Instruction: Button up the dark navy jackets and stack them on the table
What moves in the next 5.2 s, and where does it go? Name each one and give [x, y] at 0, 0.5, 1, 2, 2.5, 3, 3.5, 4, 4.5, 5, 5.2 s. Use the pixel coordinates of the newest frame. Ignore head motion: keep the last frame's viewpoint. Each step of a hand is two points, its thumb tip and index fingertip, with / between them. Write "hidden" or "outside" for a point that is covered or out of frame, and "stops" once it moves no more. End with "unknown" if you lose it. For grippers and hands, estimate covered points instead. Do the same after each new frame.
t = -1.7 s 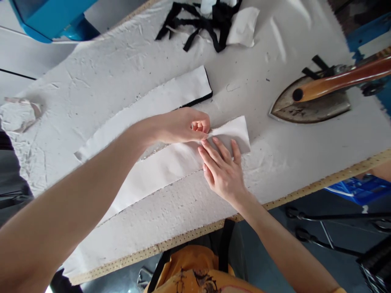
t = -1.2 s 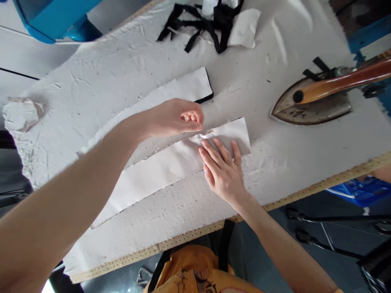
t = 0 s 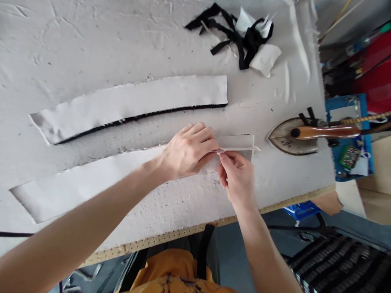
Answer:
steam iron with wooden handle: [296, 136] [296, 136] [296, 136] [296, 136] [296, 136] [296, 136] [296, 136] [296, 136] [269, 141] [233, 148] [215, 151]
long white fabric strip: [131, 169] [134, 165] [134, 165] [151, 176] [152, 177] [133, 164] [130, 174] stops
left hand: [216, 151]/[215, 152] [223, 151]/[218, 151] [223, 151]/[217, 154] [216, 141]/[212, 145] [215, 138]/[213, 143] [210, 131]/[211, 139] [198, 150]/[208, 142] [200, 156]/[216, 138] [166, 141]/[178, 128] [105, 159]/[113, 148] [71, 164]/[79, 151]
right hand: [221, 152]/[218, 157] [223, 153]/[219, 156] [222, 154]/[220, 160] [221, 154]/[215, 155] [223, 160]/[217, 152] [208, 169]/[205, 151] [211, 164]/[211, 140] [312, 139]/[324, 114] unknown

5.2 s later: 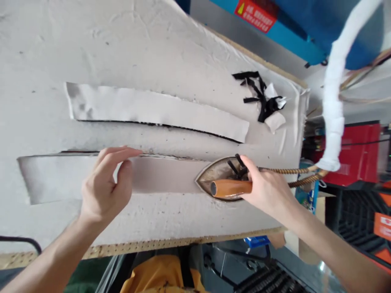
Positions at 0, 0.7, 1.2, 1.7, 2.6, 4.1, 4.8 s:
steam iron with wooden handle: [227, 180] [226, 182] [236, 189] [142, 195] [128, 213] outside [139, 218]
long white fabric strip: [138, 175] [139, 176] [143, 177] [113, 175] stops
left hand: [128, 164]/[140, 156] [27, 178]/outside [24, 180]/[30, 165] outside unknown
right hand: [238, 184]/[240, 155] [239, 184]/[238, 160] [253, 191]/[243, 168] [140, 215]/[155, 153] [80, 268]/[132, 203] unknown

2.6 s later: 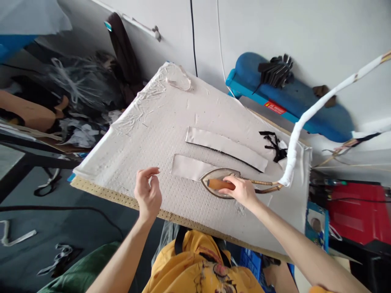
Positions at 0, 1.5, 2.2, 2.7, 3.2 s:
steam iron with wooden handle: [221, 183] [171, 169] [225, 188] [283, 212] [298, 213]
left hand: [154, 175]/[158, 171] [120, 180]/[122, 171] [179, 180]/[185, 175] [217, 178]/[221, 174] [256, 202]/[262, 203]
right hand: [219, 190]/[223, 180] [150, 164]/[171, 164] [217, 193]/[223, 188] [287, 212]/[287, 212] [299, 208]/[299, 202]

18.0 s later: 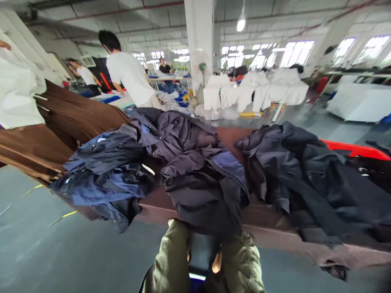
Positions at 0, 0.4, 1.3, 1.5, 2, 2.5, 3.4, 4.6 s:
dark navy jacket with blue lining: [205, 186] [205, 186] [207, 195] [203, 202] [199, 230] [197, 237] [204, 265] [201, 242]

